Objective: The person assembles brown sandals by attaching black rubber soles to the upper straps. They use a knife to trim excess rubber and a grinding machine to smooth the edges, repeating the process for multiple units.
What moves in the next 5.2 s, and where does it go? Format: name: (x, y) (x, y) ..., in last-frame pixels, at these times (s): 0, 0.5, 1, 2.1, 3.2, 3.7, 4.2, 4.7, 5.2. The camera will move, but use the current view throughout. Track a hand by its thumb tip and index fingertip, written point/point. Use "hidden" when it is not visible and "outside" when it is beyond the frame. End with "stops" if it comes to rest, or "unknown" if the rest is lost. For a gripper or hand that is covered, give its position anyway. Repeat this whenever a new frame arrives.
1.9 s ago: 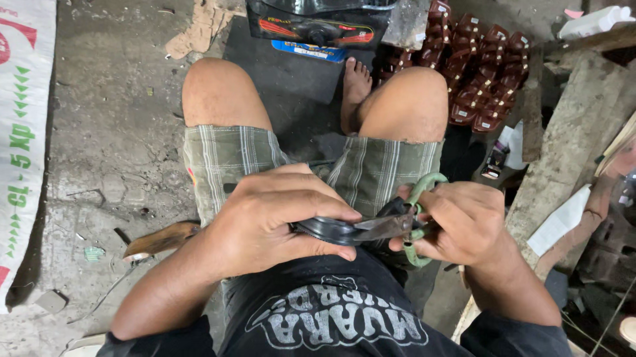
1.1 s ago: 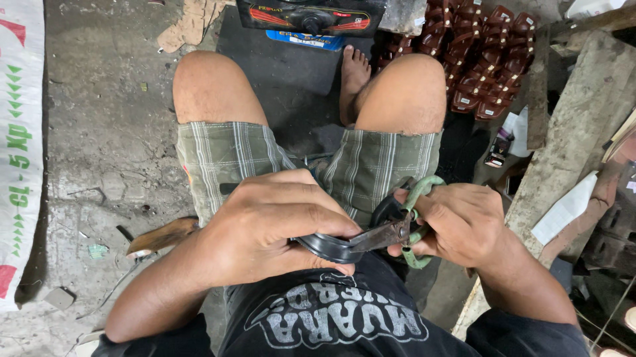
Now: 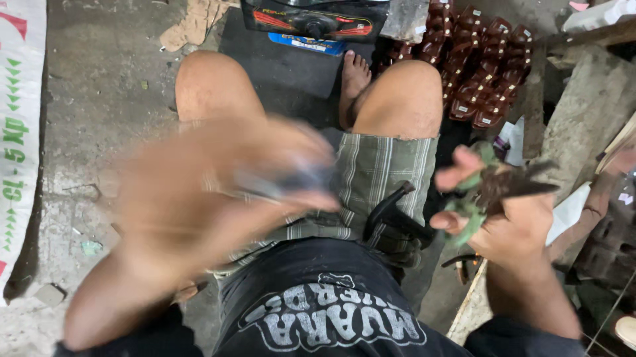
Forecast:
green-handled scissors: (489, 188) (386, 216) (379, 227) (376, 241) (394, 225) (386, 224) (399, 213) (396, 231) (422, 232)
black rubber sole: (283, 182) (190, 133) (197, 180) (175, 228) (290, 177) (311, 200) (313, 196) (322, 230) (300, 228)
left hand: (304, 218)/(301, 168) (316, 205)/(306, 175) (329, 239)/(317, 204) (335, 264)/(327, 234) (283, 183)/(281, 167) (311, 208)/(308, 190) (270, 176)/(277, 145) (333, 234)/(344, 210) (334, 258)/(359, 204)
right hand: (424, 213)/(445, 184) (366, 242)/(372, 220) (366, 258)/(380, 205) (365, 271)/(383, 222) (367, 243)/(381, 204) (368, 247)/(386, 206) (378, 224)/(391, 194) (387, 253)/(403, 211) (414, 253)/(426, 216)

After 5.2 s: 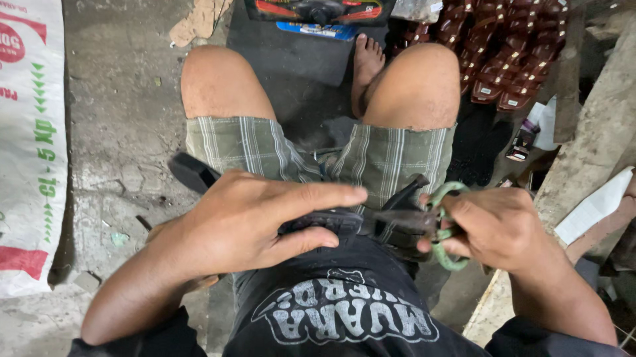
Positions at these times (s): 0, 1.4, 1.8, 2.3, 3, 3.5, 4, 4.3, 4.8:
green-handled scissors: (430, 222) (428, 242) (494, 61) (407, 3) (420, 7) (428, 10) stops
black rubber sole: (298, 218) (230, 164) (339, 218) (355, 159) outside outside outside outside outside
left hand: (333, 248)/(359, 193) (344, 256)/(399, 213) (324, 231)/(330, 186) (297, 159)/(286, 153) outside outside outside outside outside
right hand: (421, 243)/(434, 205) (426, 272)/(424, 230) (479, 69)/(480, 58) (400, 8)/outside outside outside outside outside outside

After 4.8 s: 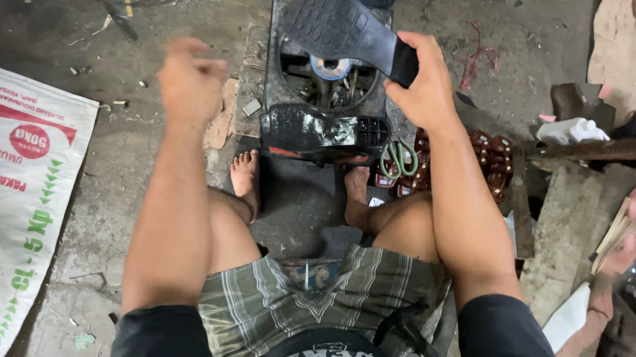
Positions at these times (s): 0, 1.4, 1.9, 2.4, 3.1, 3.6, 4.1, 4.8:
black rubber sole: (350, 36) (314, 61) (378, 253) (382, 245) stops
brown strapped sandal upper: hidden hidden hidden hidden (381, 135) (376, 67) (299, 43) (367, 203)
left hand: (220, 63)/(198, 45) (282, 93)/(263, 65) (340, 234)/(339, 235) (359, 190)/(357, 176) (388, 167)/(365, 105) (370, 176)/(350, 134) (361, 181)/(345, 144) (329, 173)/(299, 130)

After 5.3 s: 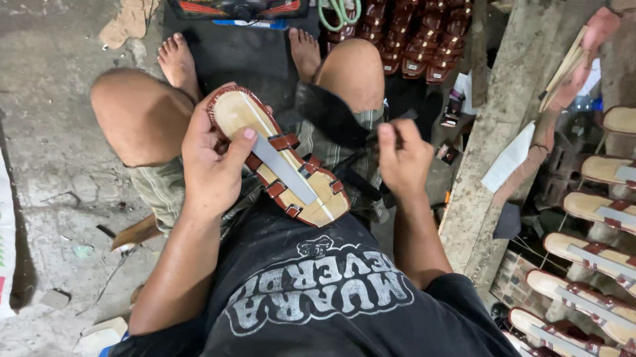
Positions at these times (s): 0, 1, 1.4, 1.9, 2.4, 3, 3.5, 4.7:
black rubber sole: (343, 121) (301, 178) (301, 176) (298, 180) (300, 187) (277, 150) (342, 140) (343, 162)
brown strapped sandal upper: (278, 157) (273, 165) (273, 166) (271, 150) (273, 153) (279, 124) (325, 119) (335, 120)
left hand: (253, 125)/(236, 86) (236, 156)/(255, 112) (244, 158)/(261, 113) (273, 176)/(261, 119) (278, 180)/(270, 130) (207, 125)/(190, 97) (295, 211)/(292, 160) (324, 163)/(308, 143)
right hand: (384, 126)/(388, 130) (316, 161)/(317, 139) (318, 158)/(318, 136) (311, 171)/(310, 145) (308, 175)/(298, 142) (349, 187)/(346, 172) (378, 94)/(379, 86) (373, 129)/(396, 108)

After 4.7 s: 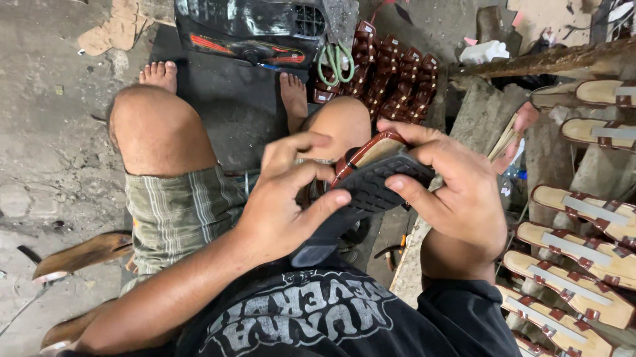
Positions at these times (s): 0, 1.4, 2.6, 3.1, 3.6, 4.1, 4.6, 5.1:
black rubber sole: (358, 203) (357, 194) (279, 168) (280, 169) (279, 172) (274, 158) (290, 159) (305, 161)
brown strapped sandal upper: (356, 167) (352, 169) (288, 145) (287, 148) (281, 193) (268, 173) (284, 170) (299, 169)
left hand: (340, 203)/(326, 183) (325, 207)/(330, 185) (265, 158)/(242, 144) (269, 163)/(248, 150) (204, 155)/(202, 139) (318, 173)/(317, 155) (321, 168)/(318, 163) (322, 169)/(312, 162)
right hand: (390, 178)/(410, 163) (383, 183)/(393, 171) (304, 165)/(309, 144) (300, 161)/(306, 153) (334, 185)/(342, 158) (324, 174)/(331, 147) (335, 174)/(338, 152) (344, 174)/(341, 154)

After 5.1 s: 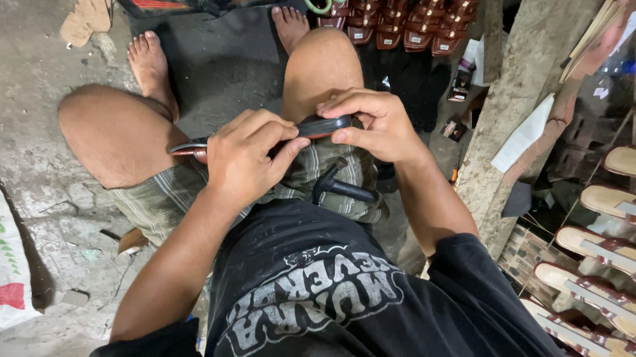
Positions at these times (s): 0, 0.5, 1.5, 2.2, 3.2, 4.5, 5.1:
black rubber sole: (283, 133) (286, 128) (344, 183) (287, 161) (299, 171) (242, 118) (243, 165)
brown strapped sandal upper: (278, 145) (284, 139) (349, 192) (292, 172) (306, 182) (229, 94) (239, 156)
left hand: (306, 140)/(291, 134) (299, 135)/(286, 126) (327, 252)/(297, 222) (271, 190)/(256, 165) (268, 217)/(248, 181) (281, 200)/(251, 159) (179, 140)/(208, 119)
right hand: (337, 138)/(329, 113) (345, 123)/(335, 104) (339, 256)/(326, 218) (307, 170)/(300, 141) (306, 189)/(313, 167) (295, 177)/(283, 141) (295, 173)/(292, 165)

